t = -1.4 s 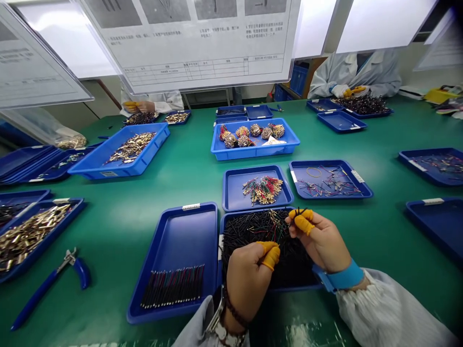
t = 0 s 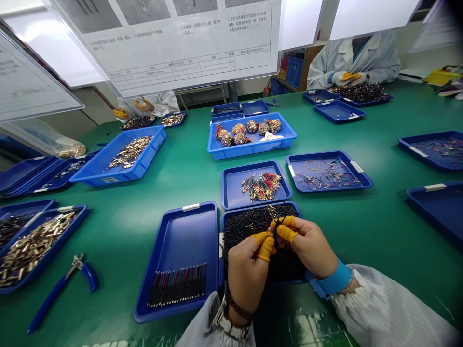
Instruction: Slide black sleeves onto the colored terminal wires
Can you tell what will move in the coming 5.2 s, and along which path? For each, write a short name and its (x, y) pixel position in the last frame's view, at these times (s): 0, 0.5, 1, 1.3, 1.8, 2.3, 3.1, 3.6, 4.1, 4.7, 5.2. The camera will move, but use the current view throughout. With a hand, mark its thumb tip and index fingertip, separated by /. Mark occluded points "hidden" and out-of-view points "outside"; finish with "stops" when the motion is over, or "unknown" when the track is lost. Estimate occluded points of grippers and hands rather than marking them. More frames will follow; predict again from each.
colored terminal wire set: (273, 231) (283, 237) (283, 236) (284, 240) (285, 243) (284, 242) (284, 241) (282, 242) (281, 245) (277, 239) (298, 265)
small bunch of black sleeves: (279, 222) (297, 210) (292, 213) (293, 214) (288, 217) (285, 222) hidden hidden hidden hidden hidden
left hand: (267, 243)/(274, 241) (278, 248)/(277, 263) (277, 250)/(278, 262) (276, 251)/(277, 265) (275, 254)/(276, 268) (273, 254)/(275, 269) (276, 247)/(279, 253) (288, 257)/(279, 259) (288, 252)/(277, 272) (275, 252)/(275, 272) (298, 277)/(287, 286)
right hand: (278, 228)/(274, 226) (296, 216)/(292, 211) (290, 220)/(287, 214) (290, 220)/(285, 218) (287, 220)/(282, 219) (285, 224)/(280, 223) (281, 235)/(288, 236) (287, 236)/(281, 237) (285, 234)/(280, 234) (295, 232)/(271, 232) (306, 258)/(293, 257)

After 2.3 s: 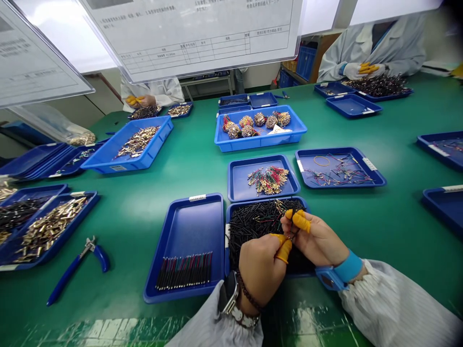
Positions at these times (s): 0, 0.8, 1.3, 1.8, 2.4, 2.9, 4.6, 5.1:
colored terminal wire set: (292, 235) (291, 234) (290, 235) (289, 238) (285, 232) (307, 258) hidden hidden
left hand: (279, 246)/(280, 260) (283, 239)/(286, 245) (297, 250)/(286, 252) (296, 245)/(283, 263) (282, 244)/(281, 264) (307, 270)/(294, 278) (208, 263)/(197, 235) (260, 226)/(261, 220)
right hand: (294, 217)/(288, 216) (289, 228)/(296, 230) (297, 229)/(290, 230) (294, 227)/(289, 227) (305, 225)/(280, 225) (316, 251)/(302, 250) unknown

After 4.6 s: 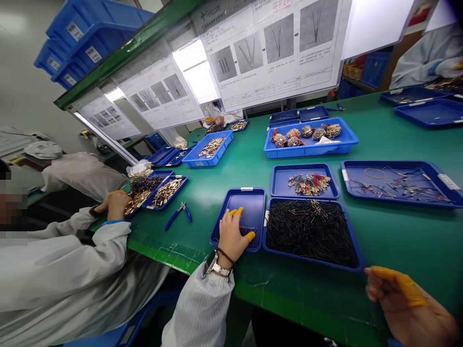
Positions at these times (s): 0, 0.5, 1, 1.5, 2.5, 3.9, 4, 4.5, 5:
colored terminal wire set: hidden hidden hidden (305, 208) (305, 214) (312, 221) (314, 220) (311, 210) (312, 212)
left hand: (251, 230)/(245, 209) (294, 214)/(296, 209) (288, 204)/(290, 205) (300, 215)/(304, 213) (308, 223)/(301, 237) (306, 231)/(298, 239) (305, 230)/(298, 239) (304, 219)/(309, 216) (306, 221)/(309, 222)

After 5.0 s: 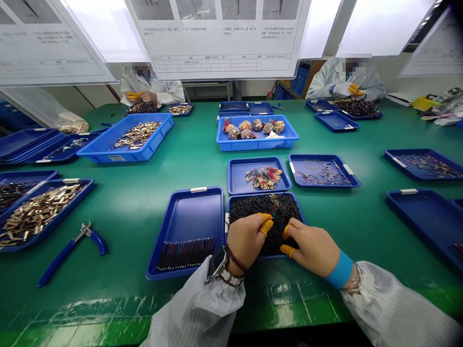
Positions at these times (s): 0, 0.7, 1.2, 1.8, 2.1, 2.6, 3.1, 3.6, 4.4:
colored terminal wire set: (274, 211) (274, 213) (271, 210) (271, 211) (275, 216) (278, 216) (278, 218) (285, 219) (284, 219)
small bunch of black sleeves: hidden hidden (276, 217) (284, 207) (290, 199) (289, 200) (286, 204) (294, 197) (294, 201)
left hand: (270, 222)/(271, 222) (269, 224)/(272, 221) (266, 223)/(268, 223) (268, 224)/(270, 227) (273, 228)/(275, 232) (273, 227)/(276, 235) (271, 227)/(271, 242) (280, 229)/(281, 238) (282, 230)/(285, 238)
right hand: (287, 243)/(290, 240) (291, 240)/(292, 240) (285, 226)/(283, 229) (287, 214)/(288, 219) (289, 202)/(286, 204) (289, 202)/(285, 204) (285, 205)/(281, 205) (293, 201)/(289, 198) (291, 205)/(288, 201)

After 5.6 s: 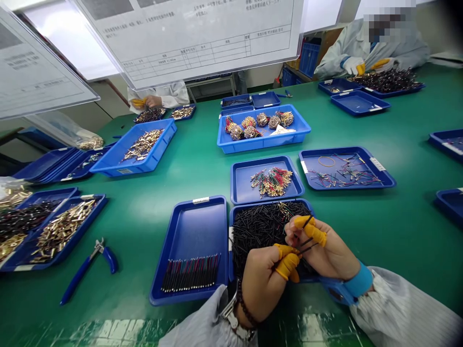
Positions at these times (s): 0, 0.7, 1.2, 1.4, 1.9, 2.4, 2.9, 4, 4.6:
colored terminal wire set: (304, 247) (295, 241) (289, 243) (290, 243) (290, 254) (293, 256) (286, 240) (218, 281) hidden
left hand: (297, 256)/(301, 274) (295, 255)/(299, 278) (290, 254)/(281, 273) (291, 258)/(281, 273) (305, 273)/(290, 277) (305, 276)/(293, 281) (288, 259)/(282, 275) (224, 295)/(225, 325) (216, 270)/(210, 243)
right hand: (302, 224)/(296, 228) (298, 233)/(284, 232) (293, 241)/(295, 242) (294, 242)/(293, 240) (296, 250)/(289, 255) (297, 253)/(292, 258) (295, 234)/(280, 240) (306, 240)/(301, 251) (305, 235)/(299, 245)

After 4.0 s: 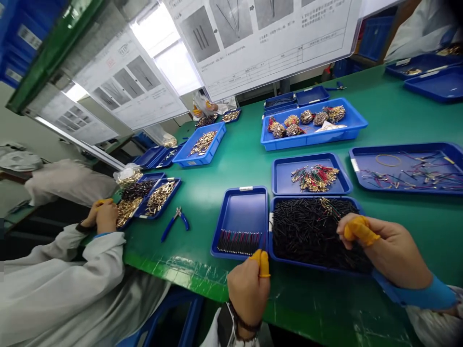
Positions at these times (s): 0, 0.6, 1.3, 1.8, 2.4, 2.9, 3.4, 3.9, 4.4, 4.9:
colored terminal wire set: hidden hidden hidden hidden hidden (344, 206) (340, 221) (339, 221) (342, 223) (345, 220)
left hand: (265, 255)/(265, 277) (257, 240)/(253, 218) (307, 215)/(316, 211) (314, 217)/(321, 217) (312, 219)/(320, 222) (344, 225)/(351, 208) (347, 228)/(348, 230) (346, 230)/(344, 239) (343, 232)/(346, 251) (348, 232)/(353, 244)
right hand: (347, 226)/(341, 237) (347, 223)/(339, 233) (364, 209)/(355, 216) (346, 214)/(338, 207) (342, 221)/(337, 222) (346, 216)/(340, 211) (346, 220)/(345, 217) (345, 220)/(346, 223) (348, 218)/(347, 222) (360, 212)/(362, 210)

